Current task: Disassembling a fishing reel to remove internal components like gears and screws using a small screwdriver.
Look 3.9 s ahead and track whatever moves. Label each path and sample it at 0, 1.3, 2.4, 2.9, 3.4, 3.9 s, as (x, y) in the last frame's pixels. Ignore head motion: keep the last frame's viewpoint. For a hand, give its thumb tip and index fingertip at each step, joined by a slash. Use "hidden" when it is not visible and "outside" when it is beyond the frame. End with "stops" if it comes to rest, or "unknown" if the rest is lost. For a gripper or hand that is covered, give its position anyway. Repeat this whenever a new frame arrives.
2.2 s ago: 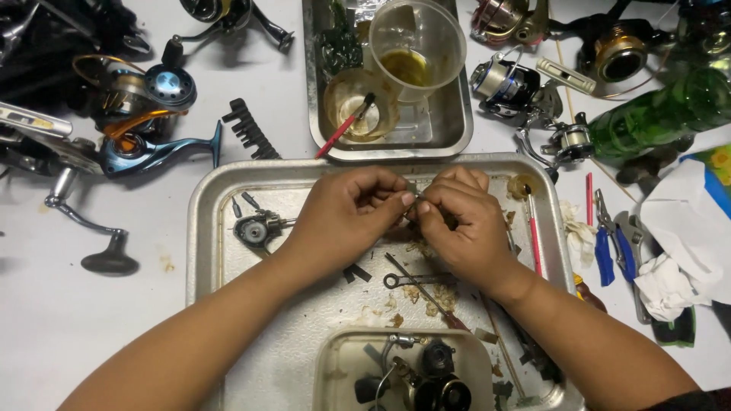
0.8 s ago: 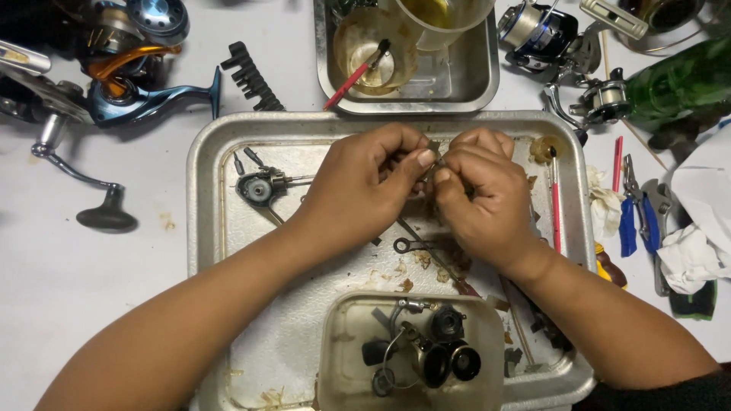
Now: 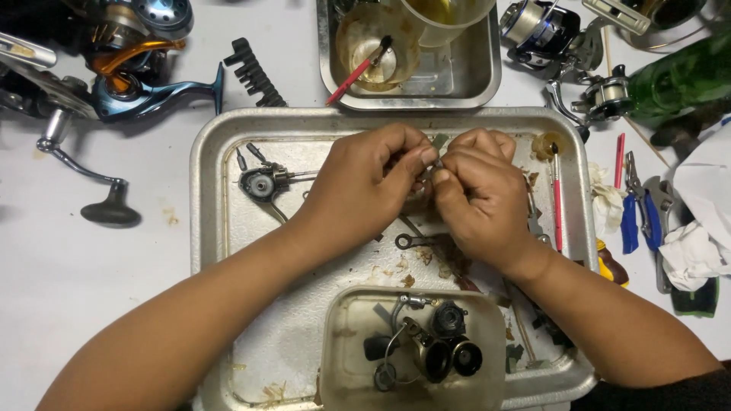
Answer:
small metal ring bearing: (435, 168) (444, 147) (443, 155) (443, 151) (441, 157) hidden
small dark sandpaper strip: (439, 143) (431, 130) (438, 147) (439, 140) (437, 143) (438, 147)
left hand: (432, 153)/(429, 165) (427, 138)/(430, 134) (432, 156)/(436, 150) (434, 151)/(441, 140) (434, 154)/(437, 145) (431, 156)/(432, 149)
right hand: (443, 169)/(448, 197) (460, 149)/(464, 172) (450, 157)/(450, 182) (447, 159)/(449, 179) stops

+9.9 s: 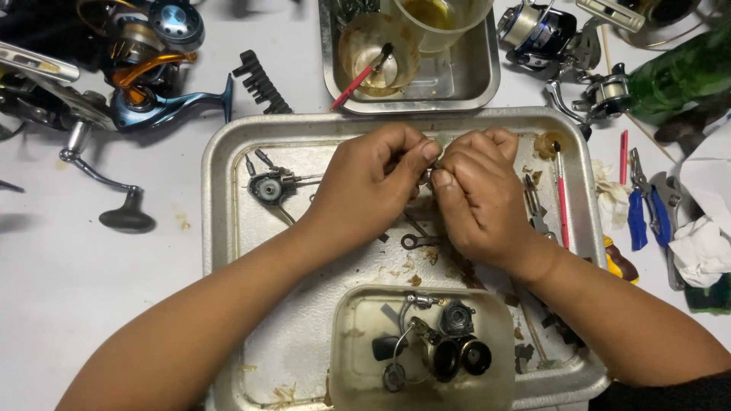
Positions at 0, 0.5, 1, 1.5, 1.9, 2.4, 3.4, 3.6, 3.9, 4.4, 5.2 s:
small metal ring bearing: (435, 169) (440, 163) (441, 155) (440, 141) (450, 139) (442, 145) (442, 156) (441, 157) (441, 159) (447, 156) (437, 168)
small dark sandpaper strip: (439, 148) (438, 145) (435, 134) (426, 128) (420, 115) (434, 133) (435, 145) stops
left hand: (436, 150)/(429, 166) (436, 152)/(433, 161) (433, 143)/(431, 154) (417, 130)/(424, 135) (414, 124)/(420, 122) (427, 134)/(432, 126) (425, 150)/(435, 143) (429, 155)/(435, 147) (430, 153)/(433, 155) (433, 151)/(436, 154) (435, 150)/(434, 166)
right hand: (445, 169)/(447, 190) (447, 165)/(447, 186) (451, 154)/(450, 177) (455, 139)/(451, 155) (462, 133)/(456, 147) (455, 142)/(449, 158) (448, 153)/(449, 180) (450, 159)/(451, 180) (449, 160)/(451, 183) (454, 159)/(457, 181) (447, 170)/(451, 193)

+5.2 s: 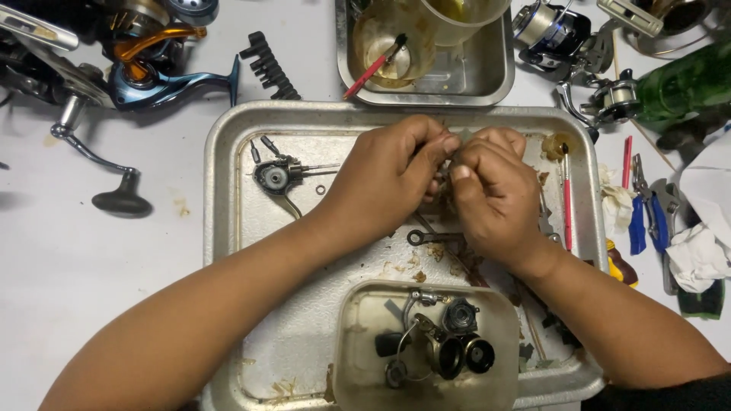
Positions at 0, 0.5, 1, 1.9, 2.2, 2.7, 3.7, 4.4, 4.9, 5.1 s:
small metal ring bearing: (452, 163) (466, 153) (476, 134) (464, 154) (463, 157) (454, 139) (459, 146) (456, 140) (455, 140) (464, 131)
small dark sandpaper strip: (456, 142) (466, 140) (448, 119) (460, 141) (461, 142) (441, 138) (451, 132) (443, 110) (447, 123) (445, 106)
left hand: (454, 144)/(451, 161) (458, 145)/(462, 140) (444, 132)/(443, 117) (454, 147)/(450, 152) (452, 149)/(448, 155) (441, 127)/(442, 133) (452, 148)/(444, 137) (447, 130)/(438, 121) (447, 132)/(439, 126) (446, 120)/(440, 122)
right hand: (464, 165)/(464, 189) (477, 151)/(472, 174) (491, 134)/(481, 159) (468, 155)/(471, 180) (470, 158)/(472, 183) (467, 139)/(465, 148) (472, 139)/(467, 153) (460, 149)/(465, 147) (460, 148)/(460, 145) (468, 137)/(460, 146)

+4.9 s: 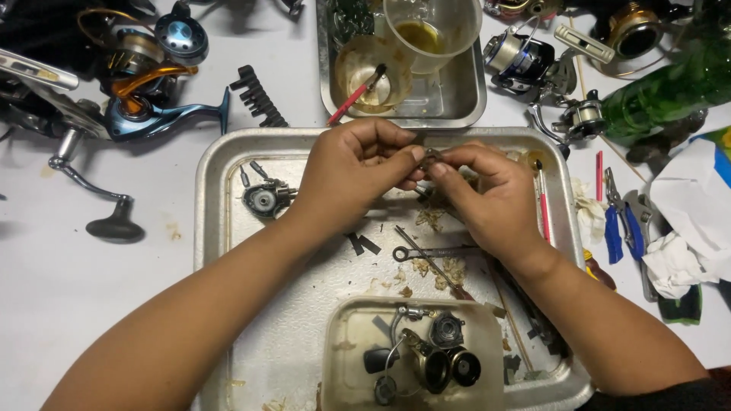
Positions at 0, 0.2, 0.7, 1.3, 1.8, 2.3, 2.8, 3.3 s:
small metal ring bearing: (429, 161) (438, 153) (441, 153) (434, 157) (430, 157) (431, 175) (425, 181) (452, 145)
small dark sandpaper strip: (420, 146) (417, 131) (424, 144) (426, 151) (423, 149) (430, 161) (426, 154) hidden
left hand: (420, 154)/(413, 149) (418, 144)/(414, 146) (425, 155)/(420, 153) (425, 161)/(424, 152) (419, 158)/(422, 154) (424, 170)/(416, 174) (422, 166)/(406, 178) (409, 146)/(416, 135)
right hand: (434, 168)/(435, 166) (442, 158)/(435, 167) (450, 152)/(441, 161) (440, 157)/(439, 168) (428, 165)/(433, 173) (437, 176)/(442, 195) (432, 180)/(436, 200) (465, 146)/(451, 168)

